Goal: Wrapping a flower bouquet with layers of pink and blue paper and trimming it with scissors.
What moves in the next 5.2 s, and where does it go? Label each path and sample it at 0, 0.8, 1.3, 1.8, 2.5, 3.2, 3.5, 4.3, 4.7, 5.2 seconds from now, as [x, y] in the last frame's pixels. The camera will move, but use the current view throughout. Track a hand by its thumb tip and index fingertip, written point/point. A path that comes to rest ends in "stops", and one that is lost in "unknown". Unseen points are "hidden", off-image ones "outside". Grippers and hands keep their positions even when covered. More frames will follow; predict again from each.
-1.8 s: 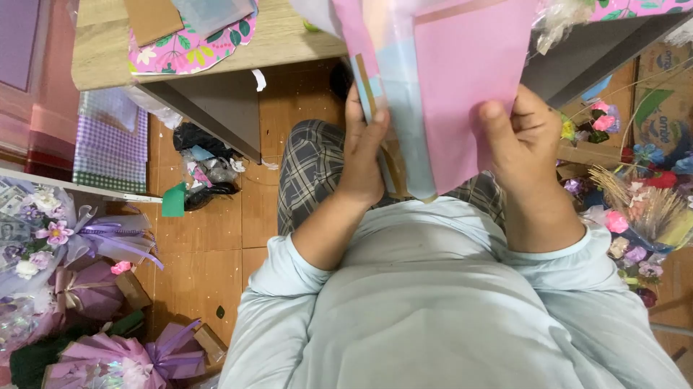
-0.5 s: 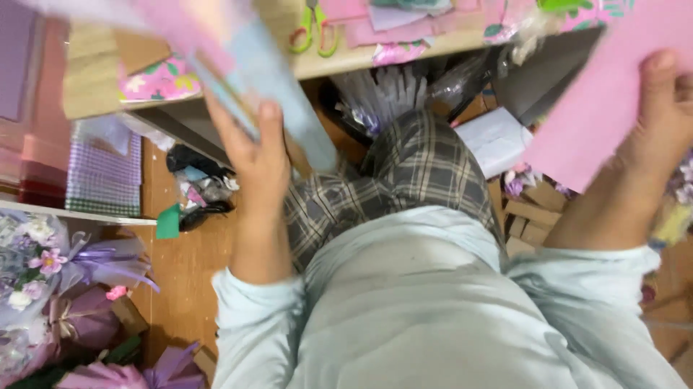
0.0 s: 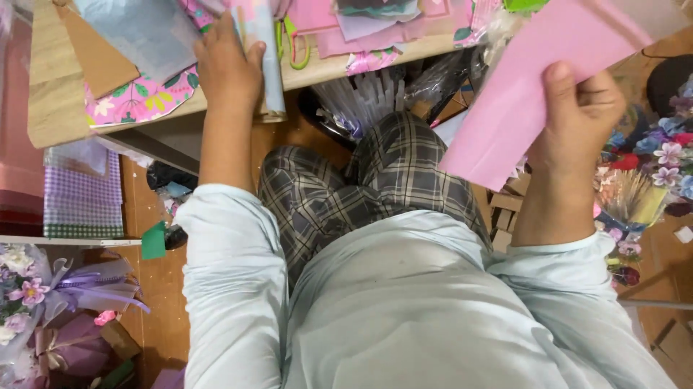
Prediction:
pink paper-wrapped bouquet with cardboard base: [258, 27] [241, 72] stops
pink paper sheet: [531, 81] [393, 78] [392, 74] [400, 80] [360, 90] [310, 89] [339, 106] [359, 130] [350, 87] [341, 138]
light blue paper sheet with gold border: [265, 65] [256, 97] stops
left hand: [258, 44]/[228, 13] [317, 101]/[328, 118] [335, 108]/[342, 111] [339, 110]/[344, 113] [311, 123]/[285, 98] [262, 128]/[249, 101] [283, 126]/[287, 140] [302, 131]/[267, 93] [407, 172]/[373, 121] [365, 160]/[355, 150]
right hand: [558, 69]/[552, 66] [448, 106]/[433, 73] [376, 133]/[377, 122] [379, 132]/[383, 134] [453, 91]/[461, 99] [529, 27]/[515, 1] unknown

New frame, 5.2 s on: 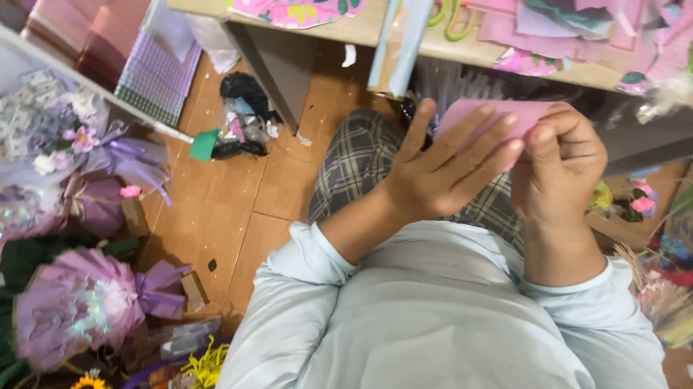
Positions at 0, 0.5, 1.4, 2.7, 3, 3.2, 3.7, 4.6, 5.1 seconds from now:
pink paper-wrapped bouquet with cardboard base: [402, 27] [402, 27] [402, 27] [402, 27] outside outside outside [597, 48] [532, 34]
pink paper sheet: [493, 121] [530, 127] [471, 110] [470, 154] [505, 100] [526, 69] [570, 2] stops
light blue paper sheet with gold border: [398, 52] [398, 52] [398, 52] [398, 52] [412, 30] [406, 29] [408, 31] [538, 124] [511, 109]
left hand: [513, 154]/[521, 138] [469, 134]/[484, 126] [404, 98]/[404, 103] [436, 90]/[446, 100] [431, 56]/[404, 11] [418, 64]/[387, 15] [418, 52]/[385, 6] [541, 188]/[493, 77] [504, 147]/[471, 66]
right hand: [541, 130]/[538, 141] [582, 111]/[580, 126] outside [489, 149]/[492, 137] unknown

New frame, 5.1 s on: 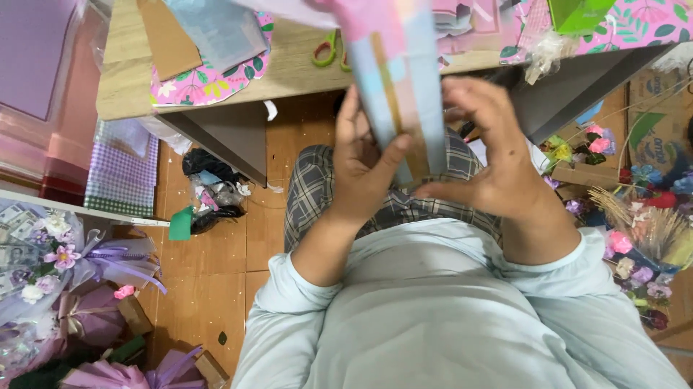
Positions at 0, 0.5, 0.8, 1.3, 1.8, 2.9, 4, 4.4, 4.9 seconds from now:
pink paper-wrapped bouquet with cardboard base: [384, 49] [137, 98] [80, 137] [81, 156] [105, 125] [262, 87] [321, 77] [311, 71] [302, 63]
green-handled scissors: [330, 41] [330, 41] [330, 41] [335, 40] [321, 56] [411, 224] [410, 208] [401, 203] [419, 211]
light blue paper sheet with gold border: [406, 108] [229, 108] [180, 130] [211, 141] [226, 135] [306, 110] [358, 121] [348, 120] [336, 116]
left hand: [403, 142]/[354, 87] [269, 134]/[192, 141] [219, 148]/[148, 166] [242, 156]/[164, 162] [226, 154]/[175, 122] [257, 105]/[284, 72] [324, 110]/[323, 75] [326, 117]/[311, 73] [300, 109]/[295, 74]
right hand: [418, 189]/[454, 95] [446, 69]/[452, 54] [352, 56]/[360, 57] [325, 52]/[364, 39] [337, 64]/[352, 70] [489, 255]/[428, 249] [472, 251]/[411, 239] [428, 247]/[412, 231] [471, 255]/[423, 241]

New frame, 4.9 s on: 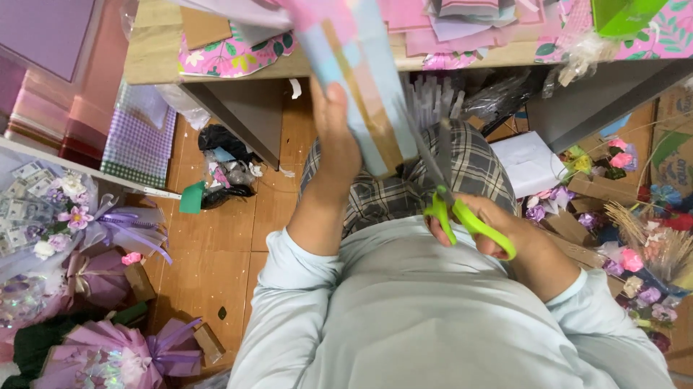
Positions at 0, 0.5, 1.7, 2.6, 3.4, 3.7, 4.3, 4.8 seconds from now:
pink paper-wrapped bouquet with cardboard base: [341, 38] [315, 44] [366, 52] [385, 60] [407, 42] [277, 34] [214, 64] [262, 70]
green-handled scissors: [446, 197] [422, 205] [427, 192] [427, 188] [479, 176] [439, 179] [355, 32] [341, 32]
light blue paper sheet with gold border: [366, 97] [345, 94] [394, 111] [407, 117] [434, 121] [338, 82] [300, 111] [316, 102]
left hand: [333, 86]/[329, 51] [305, 79]/[298, 40] [355, 102]/[360, 60] [370, 115]/[385, 72] [410, 116]/[400, 71] [307, 94]/[299, 54] [281, 125]/[253, 108] [326, 111]/[288, 85]
right hand: [492, 248]/[440, 232] [480, 247]/[434, 242] [485, 237]/[421, 232] [476, 233]/[446, 233] [530, 243]/[460, 221] [468, 229]/[427, 209] [356, 37]/[377, 40] [354, 125]/[337, 77]

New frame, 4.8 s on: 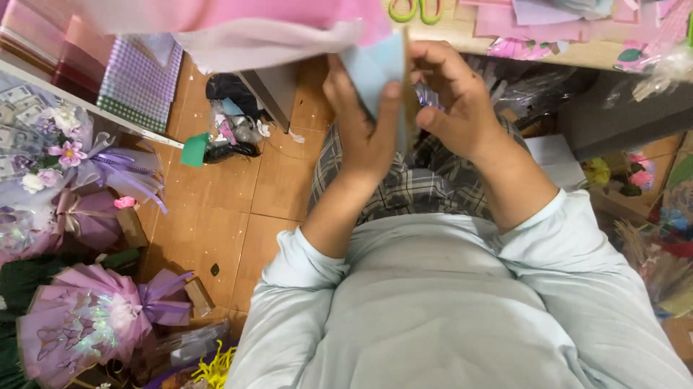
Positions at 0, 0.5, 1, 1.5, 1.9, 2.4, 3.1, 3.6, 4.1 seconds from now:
pink paper-wrapped bouquet with cardboard base: [330, 27] [477, 5] [462, 14] [378, 17] [347, 19] outside outside [358, 6] [358, 6]
light blue paper sheet with gold border: [379, 76] [459, 118] [473, 142] [527, 115] [502, 110] [607, 111] [673, 79] [554, 91] [505, 87]
left hand: [391, 90]/[345, 48] [396, 91]/[377, 32] [417, 134]/[405, 49] [431, 106]/[353, 34] [380, 90]/[319, 29] [290, 47]/[209, 32] outside [492, 70]/[499, 62] [513, 134]/[534, 126]
right hand: [423, 113]/[408, 49] [465, 96]/[474, 28] [549, 112]/[522, 33] [667, 153]/[552, 51] [569, 102]/[578, 86] outside outside [653, 101]/outside [545, 132]/[570, 110]

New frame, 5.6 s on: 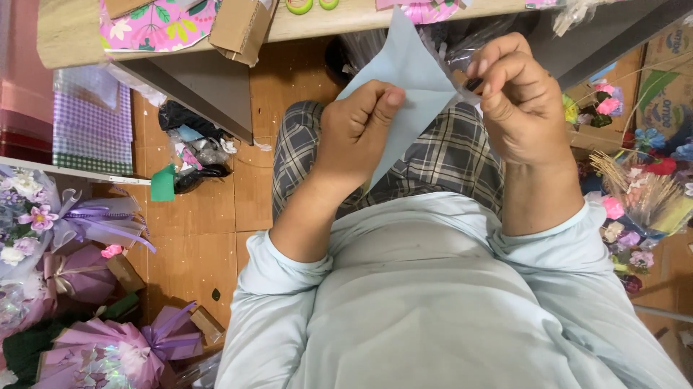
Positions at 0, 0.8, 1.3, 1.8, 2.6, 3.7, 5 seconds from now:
light blue paper sheet with gold border: [409, 92] [304, 162] [242, 161] [265, 160] [404, 61] [414, 138] [391, 135]
left hand: [396, 96]/[402, 115] [276, 81]/[304, 75] [310, 110]/[331, 97] [311, 166]/[326, 156] [367, 122]/[375, 115] [399, 130]/[400, 72] [437, 145]/[440, 150]
right hand: [484, 91]/[488, 93] outside unknown

